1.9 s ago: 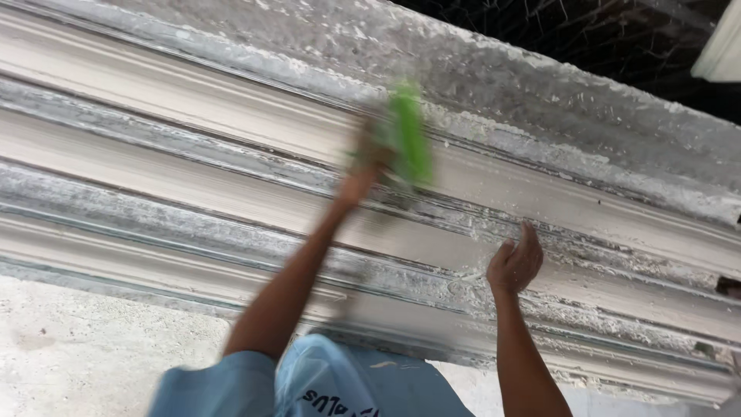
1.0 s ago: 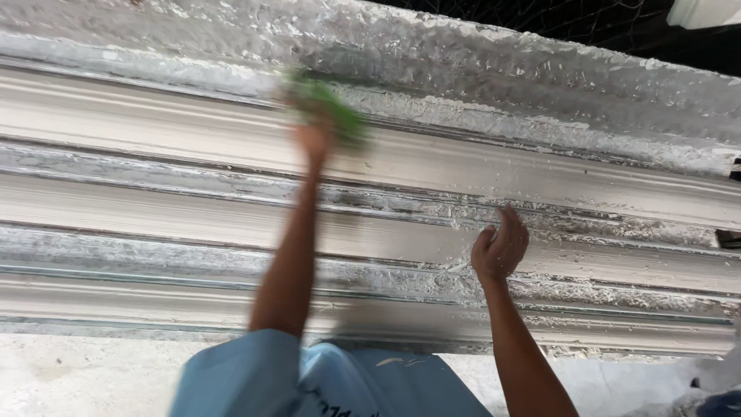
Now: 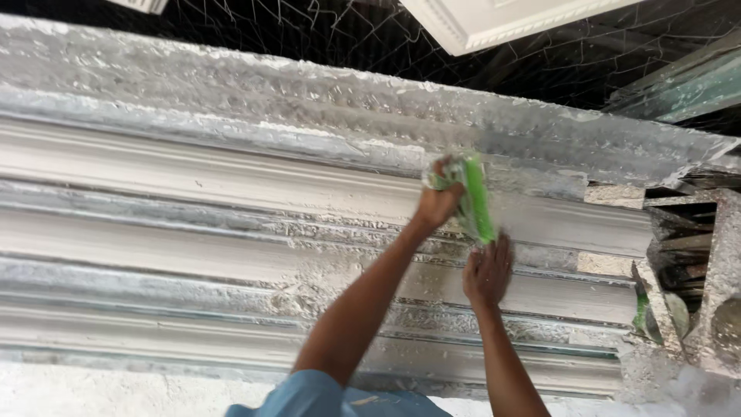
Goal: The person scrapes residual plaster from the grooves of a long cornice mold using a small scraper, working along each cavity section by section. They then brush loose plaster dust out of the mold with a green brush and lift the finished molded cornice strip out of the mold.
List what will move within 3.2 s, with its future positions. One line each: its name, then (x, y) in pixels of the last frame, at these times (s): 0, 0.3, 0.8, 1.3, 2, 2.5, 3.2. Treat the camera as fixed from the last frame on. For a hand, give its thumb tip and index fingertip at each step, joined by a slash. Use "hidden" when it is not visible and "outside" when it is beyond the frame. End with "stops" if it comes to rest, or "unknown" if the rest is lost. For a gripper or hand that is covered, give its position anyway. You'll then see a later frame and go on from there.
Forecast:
green hand brush: (468, 199) (229, 143) (424, 168) (459, 221) (429, 251) (233, 239) (348, 283)
left hand: (450, 180)/(441, 150) (239, 134)/(200, 114) (407, 168)/(397, 127) (443, 219)/(438, 182) (414, 246)/(408, 212) (228, 226)/(199, 199) (323, 273)/(315, 242)
right hand: (475, 250)/(490, 228) (467, 247)/(481, 228) (470, 246)/(483, 224) (476, 244)/(485, 226) (476, 249)/(483, 228) (461, 258)/(467, 234) (470, 293)/(468, 283)

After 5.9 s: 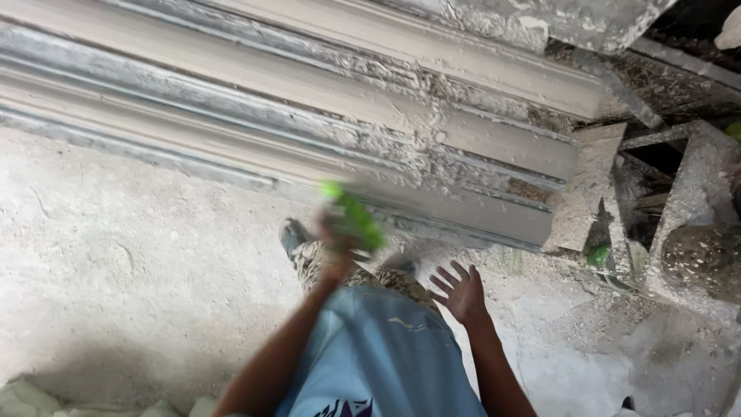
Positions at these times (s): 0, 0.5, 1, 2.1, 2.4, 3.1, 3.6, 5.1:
green hand brush: (351, 219) (288, 204) (398, 207) (457, 210) (289, 121) (240, 85) (439, 167) (526, 192)
left hand: (343, 227)/(312, 201) (312, 210)/(270, 187) (371, 219)/(374, 190) (436, 195)/(431, 169) (278, 127)/(269, 103) (249, 92)/(224, 60) (429, 173)/(431, 134) (518, 199)/(509, 161)
right hand: (473, 264)/(451, 261) (520, 263)/(504, 257) (549, 266)/(530, 258) (551, 214)/(560, 205) (544, 209)/(557, 202) (526, 214)/(540, 203) (518, 190)/(533, 182) (585, 192)/(563, 190)

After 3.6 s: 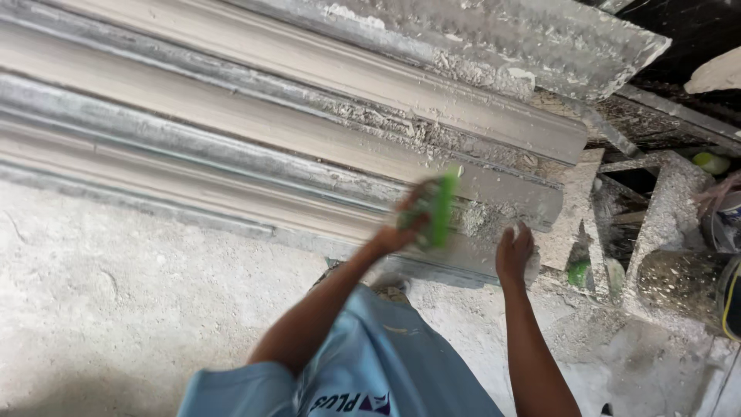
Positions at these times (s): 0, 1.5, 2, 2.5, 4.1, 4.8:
green hand brush: (433, 211) (514, 234) (533, 282) (482, 276) (390, 141) (370, 132)
left hand: (423, 216)/(425, 179) (507, 240)/(499, 206) (515, 284)/(514, 249) (480, 290)/(472, 262) (379, 136)/(360, 107) (365, 129)/(335, 105)
right hand: (506, 227)/(520, 218) (568, 227)/(547, 222) (539, 249)/(523, 247) (536, 261)/(508, 261) (513, 179)/(527, 163) (517, 175)/(531, 161)

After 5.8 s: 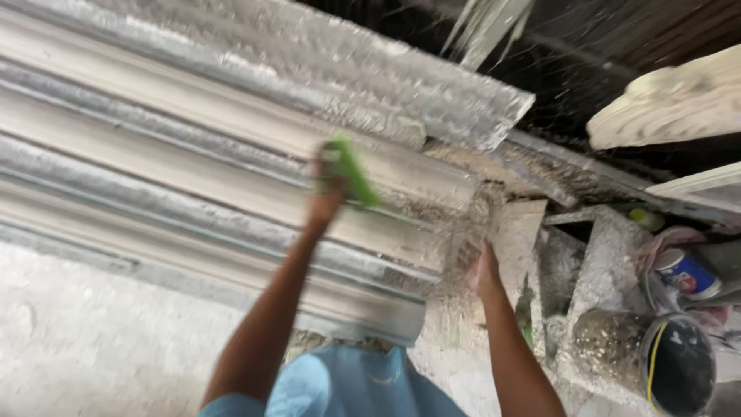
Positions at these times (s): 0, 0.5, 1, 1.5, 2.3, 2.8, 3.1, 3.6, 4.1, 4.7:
green hand brush: (346, 173) (431, 225) (457, 277) (399, 275) (448, 262) (216, 113) (421, 193) (186, 79) (310, 105) (403, 149)
left hand: (337, 170)/(318, 136) (422, 230)/(419, 192) (453, 300)/(452, 262) (405, 294)/(383, 263) (446, 257)/(446, 229) (207, 112)/(181, 88) (435, 214)/(419, 161) (175, 55)/(136, 33) (294, 97)/(273, 76) (395, 146)/(393, 110)
right hand: (484, 230)/(469, 225) (489, 248)/(481, 248) (467, 258)/(446, 260) (474, 276)/(455, 276) (490, 238)/(491, 230) (457, 215)/(470, 207) (457, 218)/(477, 210) (467, 225)/(478, 223) stops

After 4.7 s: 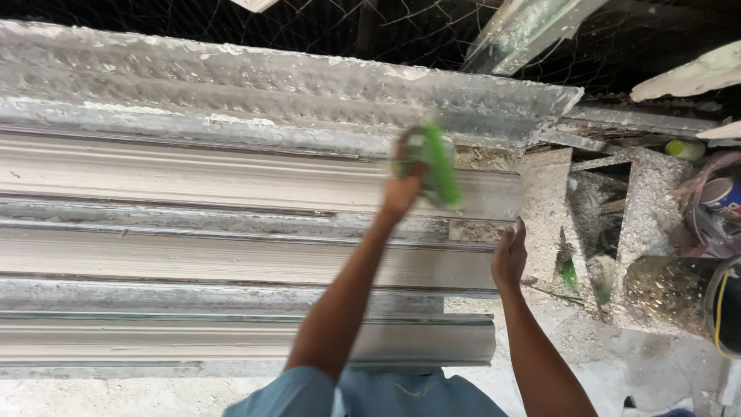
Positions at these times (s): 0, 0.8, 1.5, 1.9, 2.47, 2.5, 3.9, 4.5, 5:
green hand brush: (431, 166) (378, 177) (502, 211) (437, 279) (284, 382) (289, 381) outside outside outside
left hand: (421, 164)/(411, 123) (395, 177)/(358, 162) (531, 227)/(512, 192) (446, 337)/(431, 293) outside outside outside outside unknown
right hand: (509, 227)/(521, 213) (509, 216)/(506, 198) (548, 230)/(524, 225) (479, 238)/(450, 224) (305, 333)/(289, 337) (293, 337)/(279, 341) outside outside unknown

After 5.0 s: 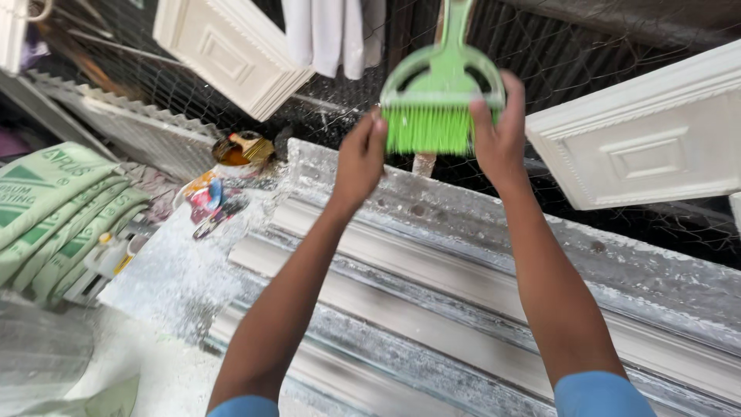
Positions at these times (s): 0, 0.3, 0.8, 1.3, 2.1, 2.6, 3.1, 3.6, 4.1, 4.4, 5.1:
green hand brush: (443, 98) (452, 46) (478, 66) hidden hidden hidden hidden hidden hidden hidden hidden
long white plaster cornice strip: (370, 397) (370, 397) (370, 397) (370, 397) (404, 379) (448, 414) outside outside outside outside outside
left hand: (381, 121)/(390, 110) (402, 61)/(396, 41) (297, 311)/(286, 292) (266, 341)/(257, 321) (234, 317)/(237, 310) (230, 315)/(229, 295) (387, 411)/(411, 400) (371, 407)/(399, 397) (368, 412)/(387, 403) (369, 406)/(374, 397) (379, 385)/(384, 371)
right hand: (476, 105)/(491, 75) (484, 37)/(497, 15) (403, 362)/(408, 345) (371, 384)/(372, 363) outside (433, 411)/outside (430, 402)/(421, 413) outside outside outside outside

